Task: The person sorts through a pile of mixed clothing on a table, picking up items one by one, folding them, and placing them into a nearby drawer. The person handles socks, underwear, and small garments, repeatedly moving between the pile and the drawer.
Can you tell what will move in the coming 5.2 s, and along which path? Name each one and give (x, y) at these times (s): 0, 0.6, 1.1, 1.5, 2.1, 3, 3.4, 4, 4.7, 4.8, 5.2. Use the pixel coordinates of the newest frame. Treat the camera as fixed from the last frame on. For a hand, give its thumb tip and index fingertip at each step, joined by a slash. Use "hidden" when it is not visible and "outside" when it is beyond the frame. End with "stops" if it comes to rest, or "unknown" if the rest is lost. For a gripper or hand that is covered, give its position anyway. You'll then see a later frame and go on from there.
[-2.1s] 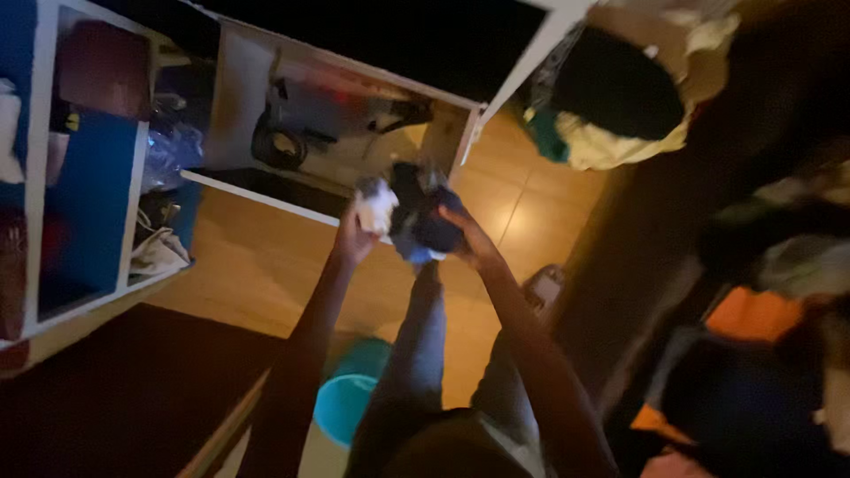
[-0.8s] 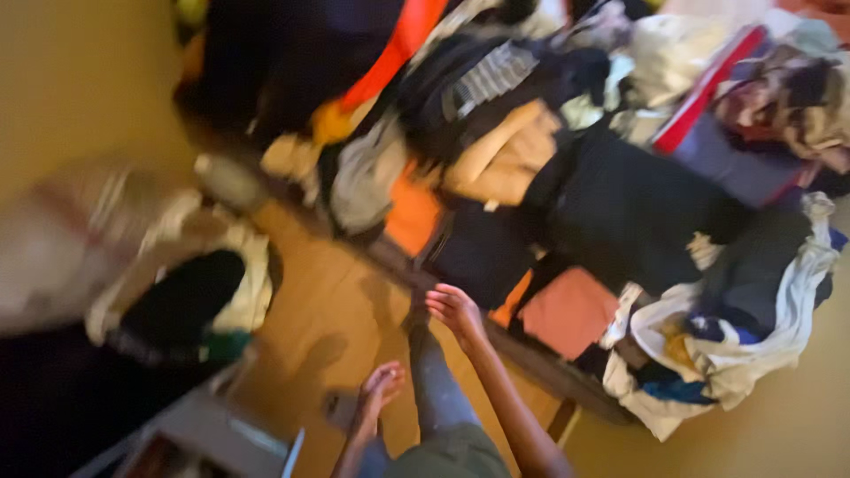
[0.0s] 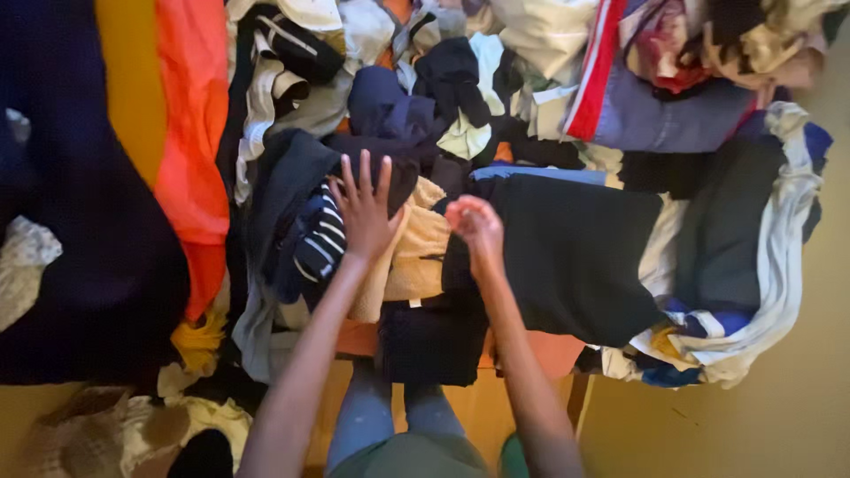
small black sock: hidden (533, 98) (527, 147) (528, 159) (578, 155) hidden hidden hidden hidden hidden hidden
black underwear: (452, 77) (452, 77) (501, 46) (485, 45) (469, 95) (389, 228) (434, 303) (564, 236) (580, 157) (580, 153) (599, 158)
pale mint underwear: (475, 106) (475, 106) (475, 106) (515, 108) (460, 148) (469, 200) (511, 104) stops
left hand: (406, 203)/(386, 151) (435, 165)/(424, 112) (510, 54)/(512, 24) (522, 59)/(532, 49) (468, 131)/(469, 127) (374, 223)/(374, 207) (402, 331)/(406, 302) (445, 265)/(479, 256) (492, 225)/(483, 231) (499, 221)/(488, 208) (520, 220)/(505, 211)
right hand: (464, 209)/(459, 202) (529, 95)/(537, 72) (543, 139)/(532, 131) (543, 150)/(535, 141) (574, 154)/(574, 135) (488, 227)/(509, 171) (461, 337)/(471, 317) (654, 306)/(658, 289) (633, 165)/(629, 131) (612, 207)/(597, 173) (549, 235)/(552, 195)

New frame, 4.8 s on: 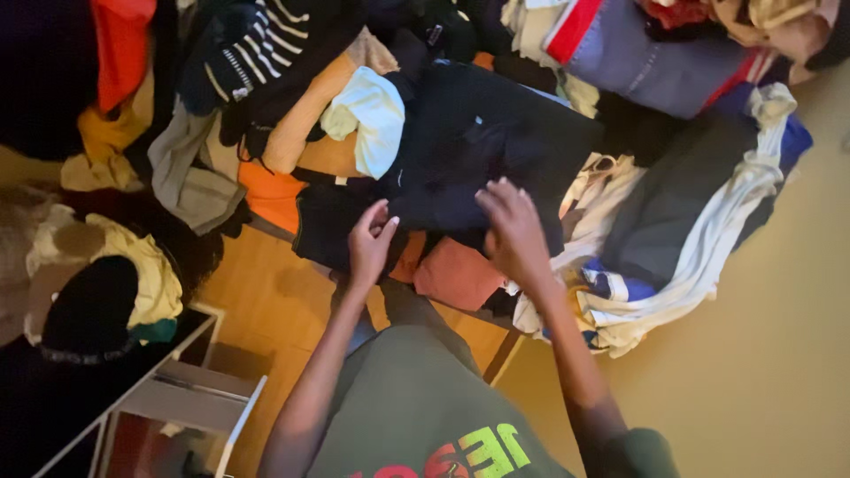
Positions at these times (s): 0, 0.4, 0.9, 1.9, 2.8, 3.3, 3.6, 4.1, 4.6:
black underwear: (458, 179) (483, 180) (475, 187) (417, 243) stops
pale mint underwear: (367, 118) (367, 118) (367, 118) (367, 118) (342, 255) (276, 323) (276, 272) (265, 320) (260, 376)
left hand: (395, 222)/(386, 205) (418, 222)/(404, 209) (464, 218)/(452, 202) (472, 253)/(474, 244) (361, 272)/(347, 257) (224, 328)/(240, 283) (197, 370)/(194, 270) (184, 347)/(106, 325) (221, 373)/(190, 365)
right hand: (500, 227)/(486, 193) (444, 243)/(448, 203) (503, 224)/(493, 214) (550, 261)/(568, 239) (385, 285)/(391, 240) (303, 314)/(286, 287) (335, 273)/(326, 253) (312, 328)/(286, 268) (315, 341)/(286, 315)

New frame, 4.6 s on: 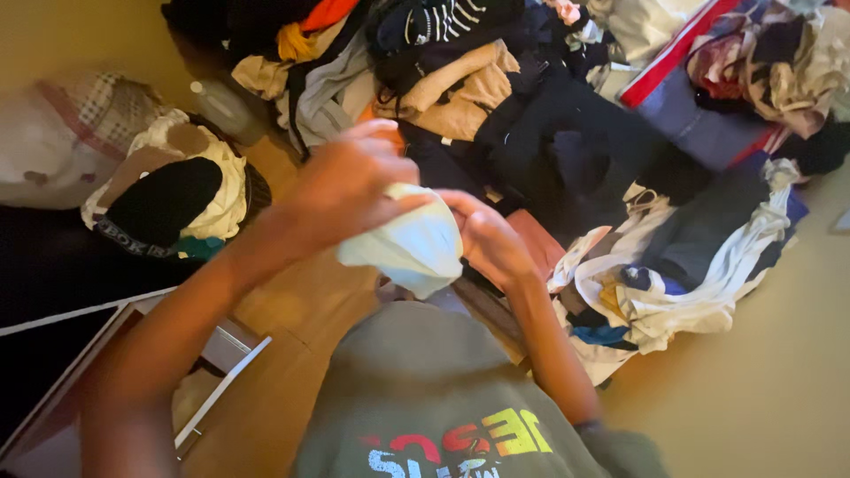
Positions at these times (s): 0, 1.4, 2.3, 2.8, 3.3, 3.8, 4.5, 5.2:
black underwear: (578, 161) (578, 161) (578, 161) (578, 161) (578, 161) (578, 161) (578, 161) (578, 237)
pale mint underwear: (412, 242) (573, 213) (580, 220) (553, 262) (529, 255) (549, 287) (626, 237) (573, 231)
left hand: (426, 203)/(404, 187) (502, 181)/(498, 171) (552, 219)/(550, 213) (565, 252)/(565, 250) (506, 244)/(515, 252) (533, 249)/(528, 248) (544, 214)/(541, 207) (550, 247)/(519, 224)
right hand: (480, 224)/(436, 210) (640, 206)/(648, 201) (610, 254)/(615, 242) (547, 261)/(539, 251) (533, 261)/(525, 247) (550, 295)/(538, 284) (631, 262)/(625, 246) (582, 245)/(615, 242)

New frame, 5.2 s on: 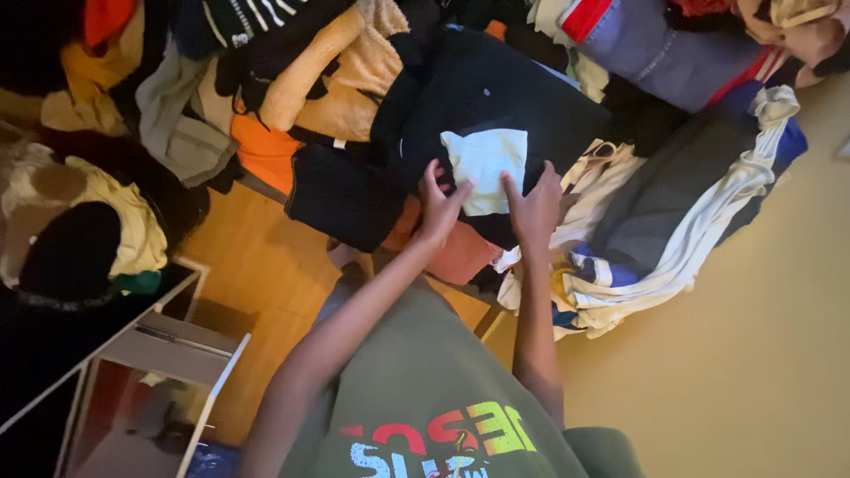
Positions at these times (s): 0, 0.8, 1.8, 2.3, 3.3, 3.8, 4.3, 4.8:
small black sock: hidden hidden hidden hidden hidden (389, 204) (380, 188) (367, 220)
black underwear: (486, 183) outside outside hidden hidden hidden hidden hidden
pale mint underwear: (485, 169) (131, 412) outside outside hidden hidden hidden hidden
left hand: (472, 182)/(434, 157) (193, 378)/(204, 346) outside (161, 461)/(167, 441) (379, 266)/(359, 212) (378, 214)/(383, 194) (357, 194)/(359, 162) (329, 183)/(357, 146)
right hand: (507, 175)/(547, 162) (216, 366)/(228, 345) outside/(95, 472) (190, 359)/(192, 349) (428, 209)/(424, 200) (390, 214)/(400, 205) (400, 202)/(394, 180) (401, 221)/(389, 214)

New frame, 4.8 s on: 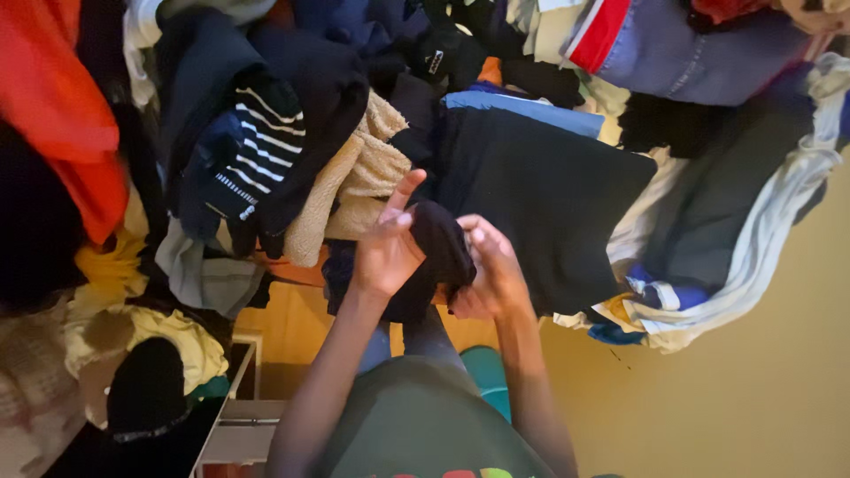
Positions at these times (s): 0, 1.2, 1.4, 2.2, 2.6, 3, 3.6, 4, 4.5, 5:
small black sock: (442, 243) (461, 302) (485, 279) (516, 262) stops
bundle of dark socks tied with a white band: (449, 56) (449, 56) (449, 56) (449, 56) (467, 91) (524, 74) (414, 164) (405, 255) (433, 461) outside
left hand: (407, 219)/(424, 173) (414, 273)/(440, 281) (450, 282)/(465, 289) (467, 251)/(469, 202) (451, 221)/(448, 196) (452, 134)/(445, 105) (353, 193)/(360, 177) (374, 287)/(369, 251) (328, 429)/(321, 395) outside
right hand: (479, 238)/(463, 233) (522, 307)/(532, 297) (536, 259)/(544, 234) (493, 118)/(502, 105) (509, 89)/(510, 81) (587, 111)/(584, 91) (442, 261)/(439, 244) (465, 260)/(452, 234) (500, 380)/(491, 359) (509, 448)/(491, 419)

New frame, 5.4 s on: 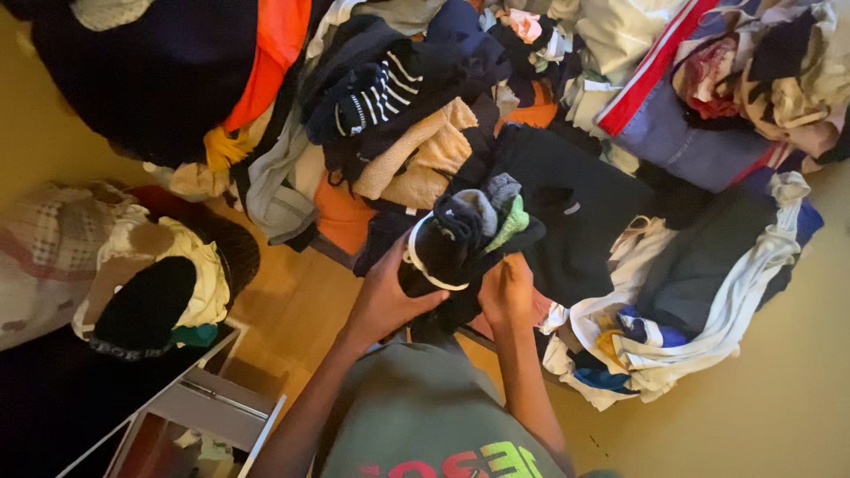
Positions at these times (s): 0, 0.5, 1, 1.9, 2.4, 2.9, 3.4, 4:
bundle of dark socks tied with a white band: (462, 242) (383, 187) (373, 166) (373, 132) (373, 132) (373, 132) (359, 160) (348, 179)
dark sock with teal trim: hidden hidden hidden hidden (559, 56) (591, 110) (601, 143) (475, 204)
navy blue garment: (465, 42) (465, 42) (465, 42) (465, 42) (465, 42) (496, 23) hidden hidden
left hand: (445, 293)/(422, 229) (374, 254)/(376, 231) (373, 209)/(381, 209) (485, 150)/(484, 132) (485, 123)/(485, 116) (489, 85)/(482, 74) (347, 5)/outside (356, 188)/(334, 180)
right hand: (504, 245)/(493, 222) (392, 250)/(427, 189) (389, 194)/(396, 179) (511, 57)/(510, 59) (583, 86)/(578, 82) (616, 127)/(609, 111) (632, 153)/(619, 138) (511, 196)/(491, 188)

